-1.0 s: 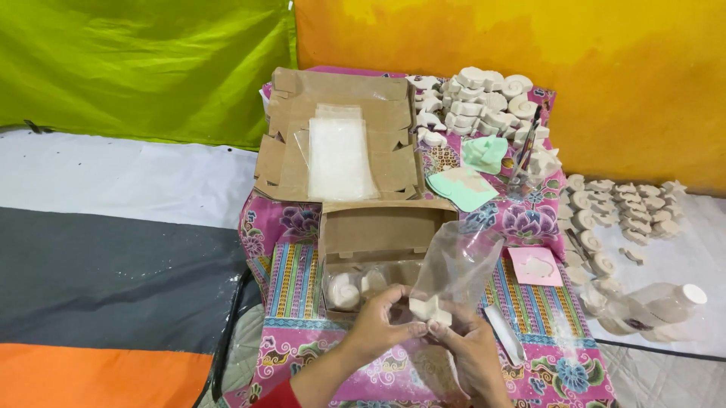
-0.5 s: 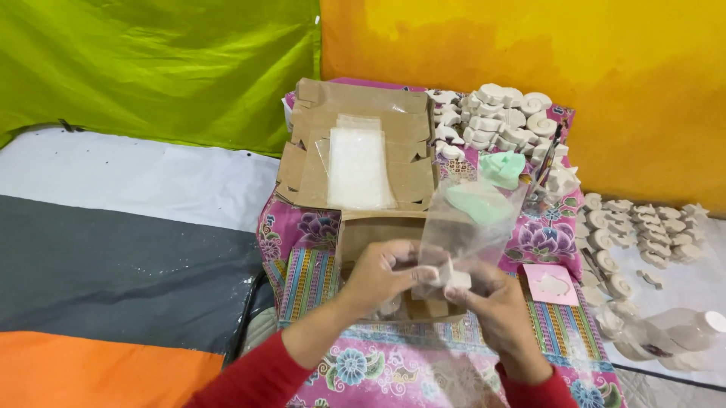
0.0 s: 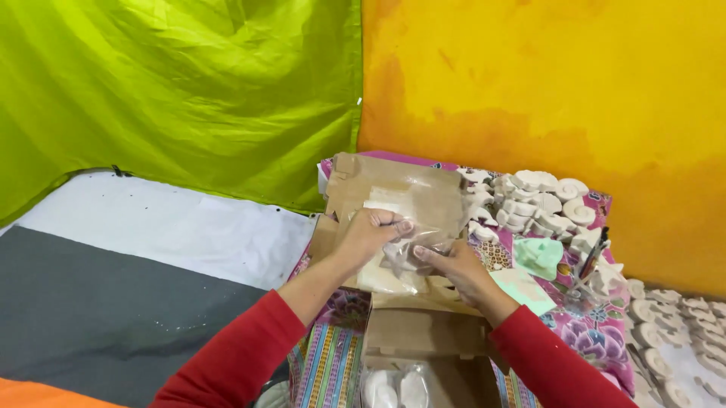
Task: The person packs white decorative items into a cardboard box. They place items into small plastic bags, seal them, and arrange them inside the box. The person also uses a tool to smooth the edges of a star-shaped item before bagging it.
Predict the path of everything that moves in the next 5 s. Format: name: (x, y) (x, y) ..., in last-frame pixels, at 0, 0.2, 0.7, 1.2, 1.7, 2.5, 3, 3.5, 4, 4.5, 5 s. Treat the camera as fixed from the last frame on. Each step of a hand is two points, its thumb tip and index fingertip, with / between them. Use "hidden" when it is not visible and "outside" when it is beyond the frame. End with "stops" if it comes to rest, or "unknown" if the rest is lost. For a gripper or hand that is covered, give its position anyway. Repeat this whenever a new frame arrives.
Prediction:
clear plastic bag with white star: (415, 232) (407, 221) (398, 266) (399, 261) (398, 261) (397, 252) (397, 251) (399, 249) (398, 247) (400, 246) (406, 249)
left hand: (413, 225)/(412, 223) (402, 216)/(402, 210) (384, 267)/(391, 266) (373, 283)/(380, 281) (373, 282)/(392, 275) (372, 271)/(383, 269) (371, 283)/(382, 281) (386, 262)/(380, 240) (375, 270)/(381, 261) (385, 263)/(384, 258) (393, 234)/(386, 240)
right hand: (410, 247)/(414, 249) (404, 227)/(404, 225) (425, 273)/(404, 258) (429, 288)/(412, 285) (421, 296)/(399, 277) (425, 281)/(406, 274) (424, 287)/(407, 282) (420, 265)/(424, 248) (412, 276)/(411, 266) (415, 263)/(415, 261) (419, 247)/(418, 254)

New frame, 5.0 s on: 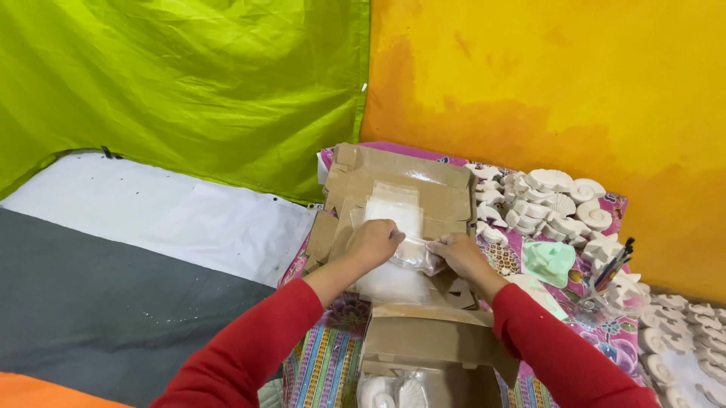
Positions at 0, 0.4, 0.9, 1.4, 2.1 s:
clear plastic bag with white star: (415, 253) (413, 255) (416, 254) (421, 246) (472, 339)
left hand: (402, 236)/(394, 242) (404, 236)/(398, 226) (415, 268)/(407, 243) (415, 256)/(405, 229) (466, 383)/(474, 392)
right hand: (429, 251)/(428, 257) (427, 250)/(428, 255) (426, 248)/(426, 252) (430, 254)/(440, 247) (480, 356)/(476, 360)

